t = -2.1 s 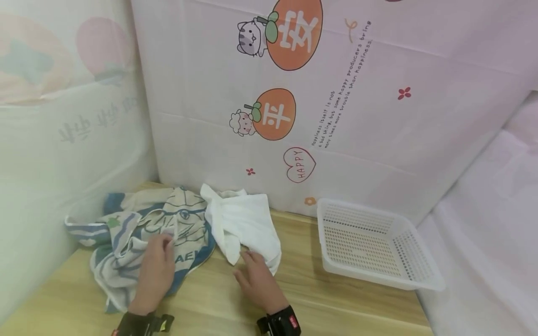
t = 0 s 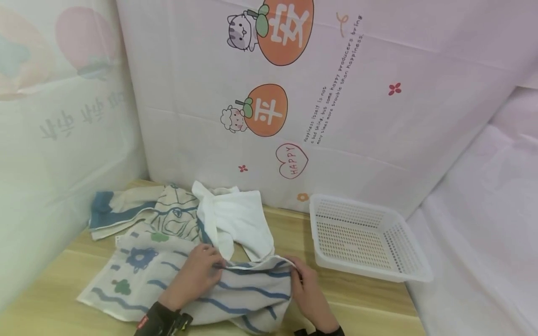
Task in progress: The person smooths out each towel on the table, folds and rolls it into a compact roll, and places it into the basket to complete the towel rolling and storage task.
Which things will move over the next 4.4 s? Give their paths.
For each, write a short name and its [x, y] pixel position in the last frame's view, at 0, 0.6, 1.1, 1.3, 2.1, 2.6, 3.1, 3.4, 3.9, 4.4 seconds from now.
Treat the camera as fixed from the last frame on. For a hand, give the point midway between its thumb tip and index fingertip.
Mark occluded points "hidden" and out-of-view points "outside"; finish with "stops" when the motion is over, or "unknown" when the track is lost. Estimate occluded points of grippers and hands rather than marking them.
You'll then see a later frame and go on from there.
blue and green wavy-striped towel: [189, 283] [216, 286] [216, 284] [217, 282] [227, 287] [228, 290] [226, 288] [226, 284] [225, 282] [223, 275]
left hand: [229, 270] [199, 262] [194, 263] [192, 262] [193, 236] [177, 235] [172, 230] [173, 224] [174, 217] [166, 211]
right hand: [291, 263] [312, 285] [302, 287] [308, 277] [314, 297] [315, 288] [292, 250] [290, 256] [294, 256] [298, 233]

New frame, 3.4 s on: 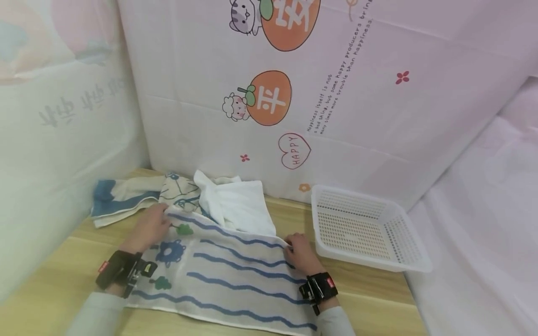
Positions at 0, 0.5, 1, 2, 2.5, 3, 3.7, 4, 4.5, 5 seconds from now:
blue and green wavy-striped towel: [227, 273] [227, 271] [225, 265] [226, 261] [225, 262] [222, 271] [224, 265] [226, 256] [226, 255] [223, 262]
left hand: [174, 213] [175, 207] [167, 200] [181, 207] [161, 212] [143, 268] [157, 272] [161, 257] [158, 253] [151, 255]
right hand: [290, 246] [295, 247] [300, 224] [302, 228] [310, 241] [311, 286] [303, 287] [302, 275] [304, 274] [301, 287]

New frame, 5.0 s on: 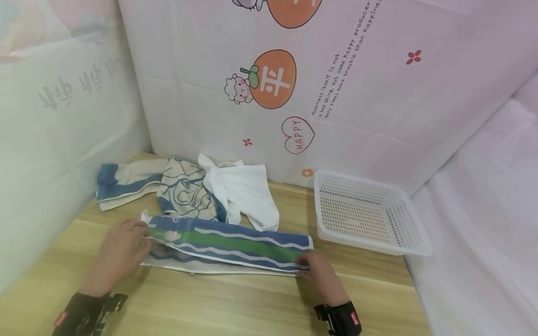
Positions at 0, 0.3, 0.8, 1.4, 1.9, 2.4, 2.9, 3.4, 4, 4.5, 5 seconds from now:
left hand: [156, 239] [153, 233] [163, 258] [177, 217] [166, 216] [214, 266] [211, 270] [180, 237] [157, 239] [159, 238] [163, 219]
right hand: [302, 271] [297, 268] [299, 260] [306, 243] [309, 244] [264, 274] [265, 275] [286, 269] [286, 270] [285, 270] [279, 270]

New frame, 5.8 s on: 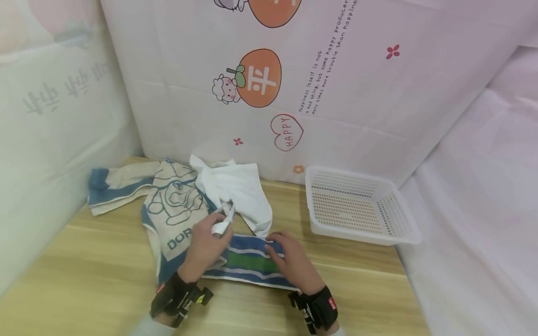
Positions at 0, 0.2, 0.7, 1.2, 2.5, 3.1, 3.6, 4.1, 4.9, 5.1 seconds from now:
blue and green wavy-striped towel: [242, 256] [251, 258] [247, 249] [255, 252] [271, 262] [269, 263] [263, 264] [258, 267] [269, 247] [272, 241]
left hand: [236, 225] [251, 230] [274, 246] [254, 242] [254, 258] [249, 260] [240, 260] [243, 278] [266, 269] [268, 267]
right hand: [270, 245] [267, 235] [265, 238] [283, 244] [310, 260] [307, 264] [299, 254] [276, 229] [278, 239] [276, 271]

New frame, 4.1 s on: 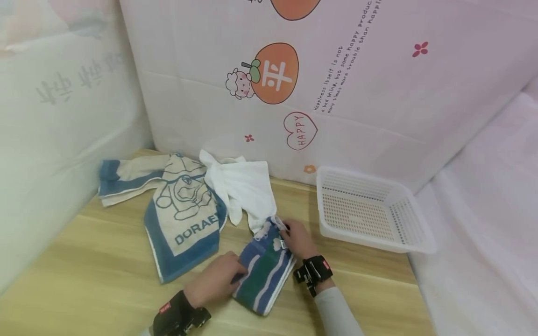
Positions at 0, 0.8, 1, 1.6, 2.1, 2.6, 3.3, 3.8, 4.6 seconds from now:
blue and green wavy-striped towel: [265, 268] [278, 248] [281, 242] [278, 246] [280, 245] [278, 244] [276, 249] stops
left hand: [250, 279] [274, 271] [276, 269] [276, 263] [274, 262] [270, 269] [271, 265] [271, 265] [278, 253]
right hand: [284, 230] [287, 241] [283, 274] [285, 265] [283, 276] [284, 264] [283, 272] [282, 259] [284, 252]

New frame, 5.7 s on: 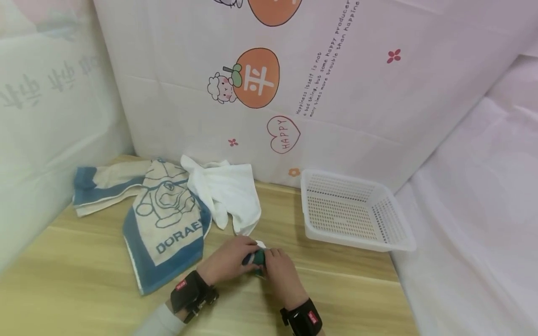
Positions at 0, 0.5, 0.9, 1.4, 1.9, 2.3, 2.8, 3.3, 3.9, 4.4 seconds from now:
blue and green wavy-striped towel: [256, 259] [253, 262] [249, 266] [248, 265] [270, 242] [307, 208] [325, 191] [319, 190] [313, 195] [313, 196]
left hand: [263, 257] [256, 264] [255, 264] [250, 268] [276, 243] [315, 211] [321, 197] [319, 223] stops
right hand: [268, 260] [262, 259] [256, 266] [253, 269] [276, 246] [311, 214] [337, 198] [331, 199] [319, 208] [314, 209]

